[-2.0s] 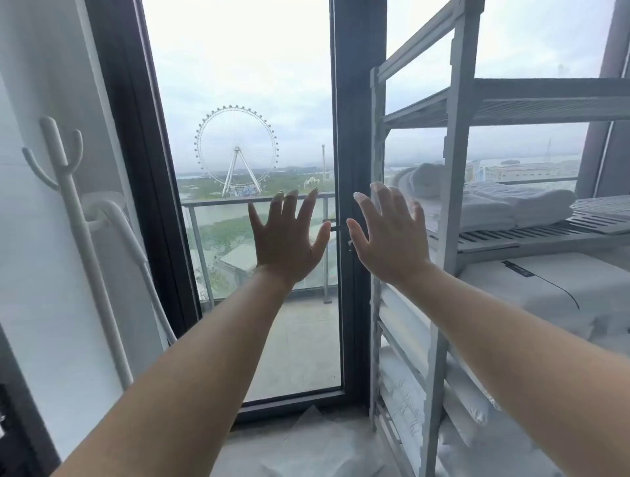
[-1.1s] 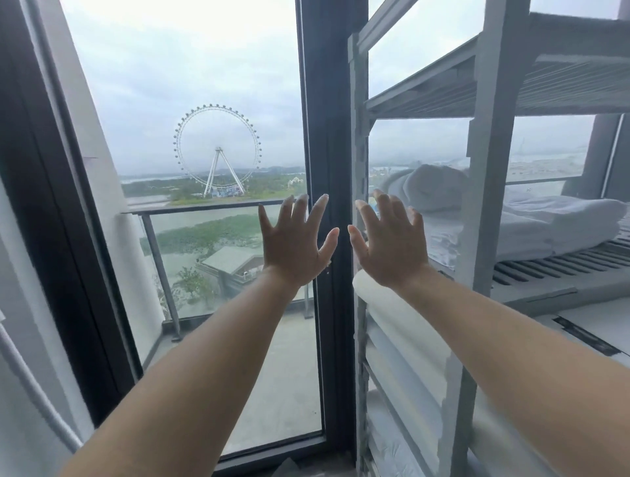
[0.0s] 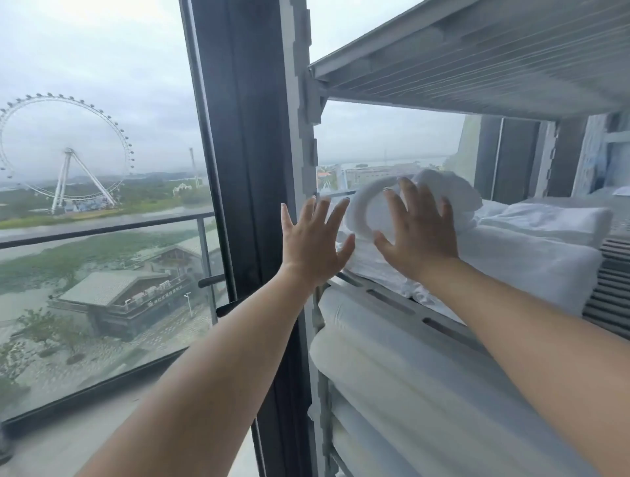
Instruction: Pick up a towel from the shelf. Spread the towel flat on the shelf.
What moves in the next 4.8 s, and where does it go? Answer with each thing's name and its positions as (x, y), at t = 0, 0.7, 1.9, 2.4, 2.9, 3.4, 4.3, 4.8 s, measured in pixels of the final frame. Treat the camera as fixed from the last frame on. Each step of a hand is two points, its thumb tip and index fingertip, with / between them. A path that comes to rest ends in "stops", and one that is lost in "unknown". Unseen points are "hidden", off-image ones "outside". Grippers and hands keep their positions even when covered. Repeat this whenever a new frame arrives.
white towel: (406, 200) (412, 194) (390, 425) hidden hidden outside outside (629, 223)
left hand: (352, 233)/(343, 197) (386, 231)/(382, 187) (334, 396)/(341, 317) unknown
right hand: (377, 230)/(390, 190) (397, 231)/(401, 200) (415, 406)/(430, 336) unknown

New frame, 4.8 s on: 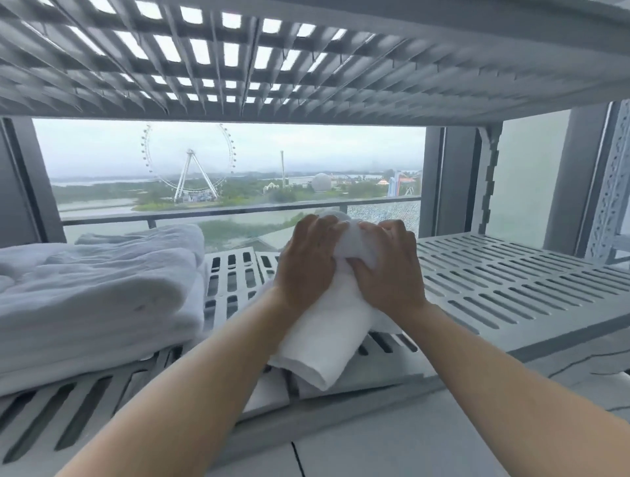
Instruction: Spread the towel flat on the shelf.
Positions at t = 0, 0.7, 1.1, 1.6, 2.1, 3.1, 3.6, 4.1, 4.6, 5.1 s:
white towel: (340, 300) (403, 285) (411, 282) (430, 254) (445, 255) (481, 234) (469, 246) (469, 242) (456, 243) (449, 242)
left hand: (329, 250)/(337, 228) (414, 269)/(383, 242) (418, 288)/(397, 248) (420, 264)/(417, 232) (431, 249)/(424, 234) (452, 239)/(451, 222) (468, 267)/(454, 223) (445, 245)/(452, 226) (436, 247)/(439, 232) (433, 263)/(435, 225)
right hand: (349, 255)/(358, 226) (417, 264)/(405, 234) (423, 284)/(415, 251) (437, 254)/(436, 235) (466, 269)/(457, 244) (505, 223)/(486, 208) (479, 268)/(469, 229) (492, 248)/(476, 235) (483, 240)/(471, 209) (471, 262)/(460, 231)

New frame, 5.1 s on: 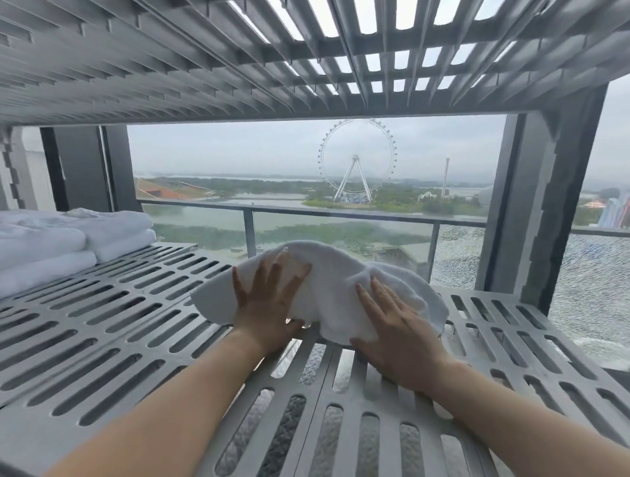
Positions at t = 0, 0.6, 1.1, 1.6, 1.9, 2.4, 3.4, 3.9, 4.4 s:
white towel: (330, 293) (330, 296) (331, 308) (334, 307) (329, 319) (322, 335) (332, 348) (340, 354) (345, 336)
left hand: (306, 316)/(307, 261) (289, 296)/(304, 273) (285, 281)/(288, 284) (326, 323)/(316, 275) (294, 297)/(306, 291) (290, 287)/(305, 270) (320, 314)/(333, 313) (345, 337)/(340, 321) (306, 315)/(325, 299)
right hand: (351, 336)/(360, 281) (387, 309)/(368, 290) (385, 265)/(376, 247) (356, 332)/(352, 262) (382, 300)/(356, 263) (352, 285)/(349, 253) (345, 313)/(347, 310) (348, 345)/(335, 314) (384, 279)/(374, 276)

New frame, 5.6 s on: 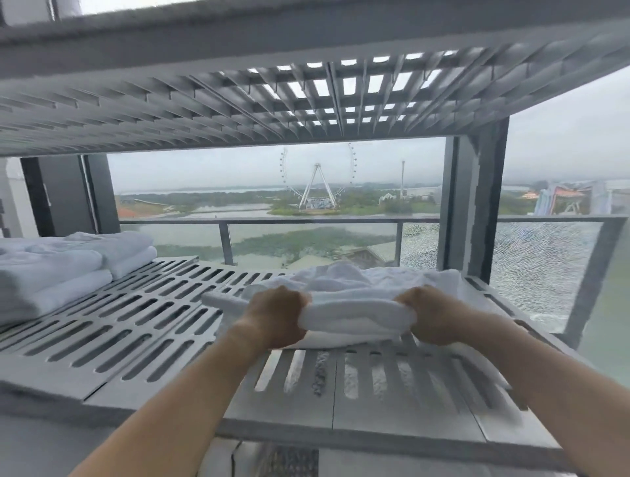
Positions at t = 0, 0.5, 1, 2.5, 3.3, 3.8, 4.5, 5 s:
white towel: (354, 307) (342, 335) (349, 345) (359, 319) (364, 315) (367, 312) (366, 317) (366, 322)
left hand: (300, 317)/(304, 308) (296, 381)/(288, 389) (331, 315)/(326, 323) (354, 274)/(347, 266) (352, 261)/(348, 260) (365, 275)/(361, 275) (363, 275)/(357, 275) (350, 278)/(346, 275)
right hand: (414, 324)/(398, 328) (388, 384)/(380, 388) (352, 321)/(347, 313) (351, 282)/(342, 278) (374, 264)/(382, 272) (380, 263)/(386, 275) (379, 280)/(387, 281) (387, 277)/(383, 276)

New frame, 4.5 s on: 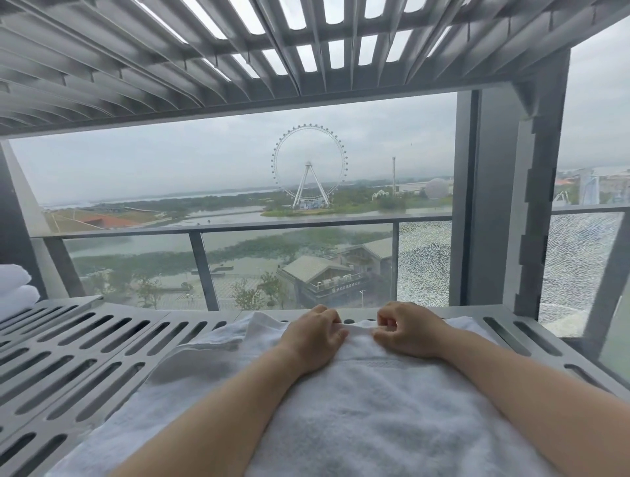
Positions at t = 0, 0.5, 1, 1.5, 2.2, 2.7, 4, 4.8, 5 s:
white towel: (354, 403) (353, 417) (362, 407) (369, 397) (360, 400) (367, 402) (356, 402) (350, 403) (345, 406)
left hand: (346, 326)/(338, 324) (324, 333)/(319, 325) (351, 312)/(344, 301) (350, 317)/(342, 317) (342, 320)/(342, 305) (393, 310)/(381, 313) (372, 308)/(368, 314) (331, 295)/(316, 302) (323, 302)/(306, 307)
right hand: (372, 332)/(386, 333) (387, 331)/(379, 325) (419, 317)/(425, 317) (407, 317)/(408, 313) (404, 314)/(408, 311) (387, 316)/(380, 282) (400, 309)/(386, 293) (362, 309)/(364, 299) (347, 314)/(364, 306)

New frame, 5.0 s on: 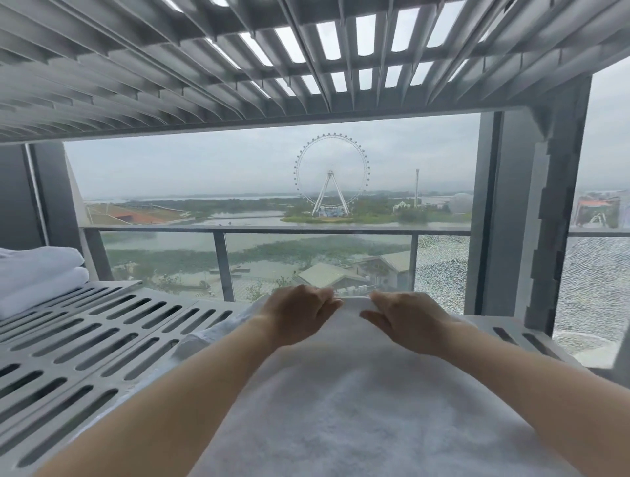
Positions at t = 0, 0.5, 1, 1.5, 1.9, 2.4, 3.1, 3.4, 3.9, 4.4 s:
white towel: (354, 393) (336, 443) (310, 436) (318, 396) (320, 395) (320, 395) (334, 406) (332, 402) (328, 395) outside
left hand: (339, 298)/(324, 302) (261, 335)/(281, 316) (242, 317)/(260, 309) (265, 305)/(274, 297) (279, 312)/(265, 308) (294, 314)/(294, 308) (290, 311)/(284, 306) (289, 305)/(282, 302) (282, 307)/(271, 293) (248, 351)/(228, 349)
right hand: (361, 310)/(377, 306) (382, 323)/(399, 316) (335, 321)/(355, 319) (330, 309)/(346, 318) (327, 319)/(347, 322) (317, 320)/(323, 310) (369, 316)/(382, 314) (371, 312)/(382, 306) (370, 304)/(387, 303) (371, 347)/(396, 355)

